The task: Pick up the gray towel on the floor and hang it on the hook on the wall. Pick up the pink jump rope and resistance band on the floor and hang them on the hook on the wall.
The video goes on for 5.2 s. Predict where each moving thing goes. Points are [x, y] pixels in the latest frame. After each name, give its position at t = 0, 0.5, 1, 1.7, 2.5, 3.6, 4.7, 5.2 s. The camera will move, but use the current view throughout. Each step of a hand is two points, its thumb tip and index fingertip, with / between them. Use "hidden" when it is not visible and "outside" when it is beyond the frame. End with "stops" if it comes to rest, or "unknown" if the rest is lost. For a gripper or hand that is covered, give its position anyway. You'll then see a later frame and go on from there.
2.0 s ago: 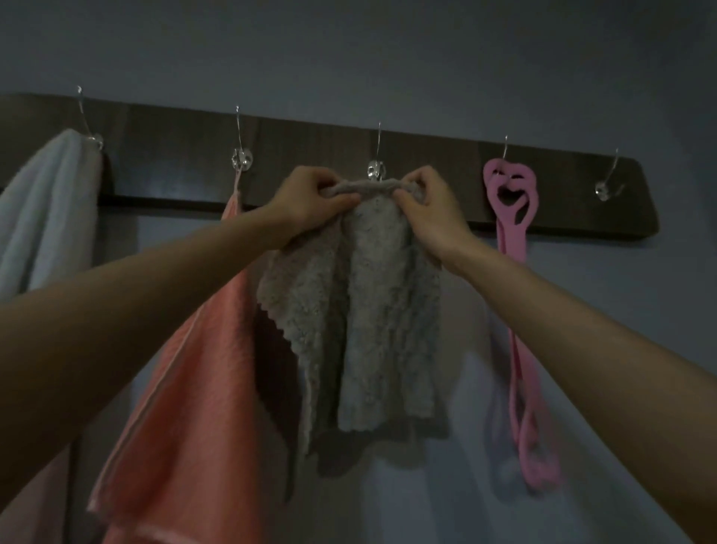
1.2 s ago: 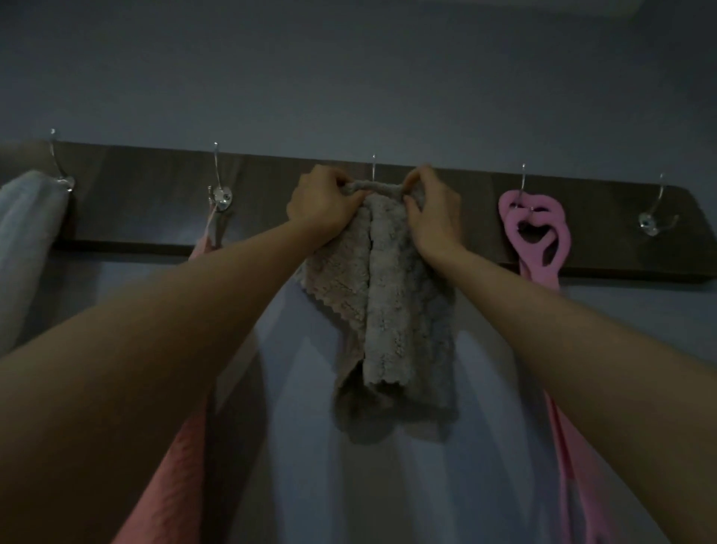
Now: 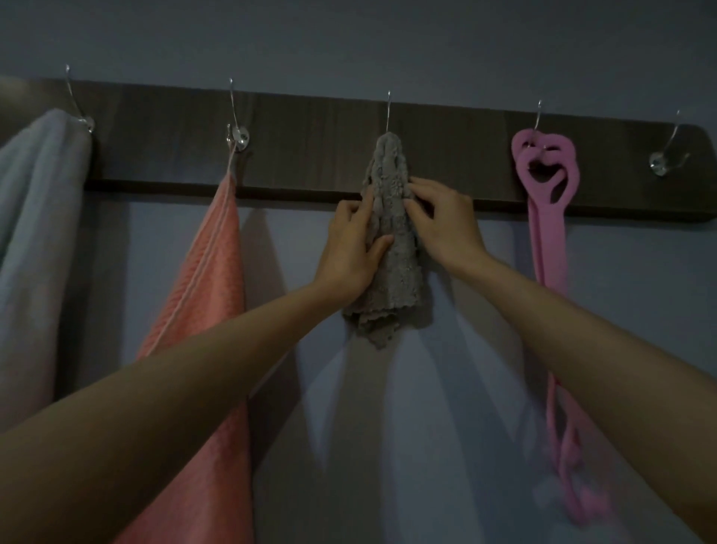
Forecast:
left hand: [391, 234]/[375, 184] [385, 234]/[351, 183] [373, 217]/[341, 154] unknown
right hand: [405, 198]/[397, 182] [416, 221]/[417, 184] [429, 220]/[434, 170] unknown

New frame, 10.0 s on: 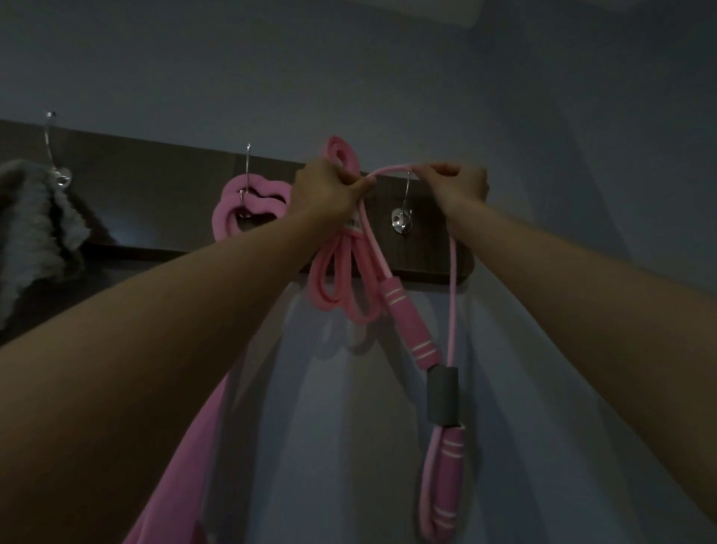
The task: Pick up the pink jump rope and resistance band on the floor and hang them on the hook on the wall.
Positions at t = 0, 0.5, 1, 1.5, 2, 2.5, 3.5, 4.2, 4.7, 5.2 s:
pink jump rope with handles: [423, 348] [424, 359] [416, 393] [430, 454] [430, 454] [430, 454] [430, 454] [430, 454] [434, 461] [418, 469]
folded pink resistance band with label: [345, 236] [350, 239] [321, 296] [369, 346] [436, 289] [421, 282] [412, 302] stops
left hand: [375, 174]/[363, 183] [383, 185]/[368, 182] [346, 233]/[351, 238] [410, 274]/[371, 247] [454, 333]/[438, 311] [430, 311]/[415, 302] [398, 333]/[402, 357] [394, 401]/[368, 370] [373, 522]/[348, 464] outside/[348, 524]
right hand: [417, 165]/[423, 165] [418, 197]/[422, 195] [424, 216]/[418, 208] [406, 228]/[399, 245] [449, 182]/[438, 192] [416, 199]/[428, 195] [425, 317]/[428, 300] [467, 403]/[462, 358] [413, 522]/[447, 441] [425, 539]/[439, 476]

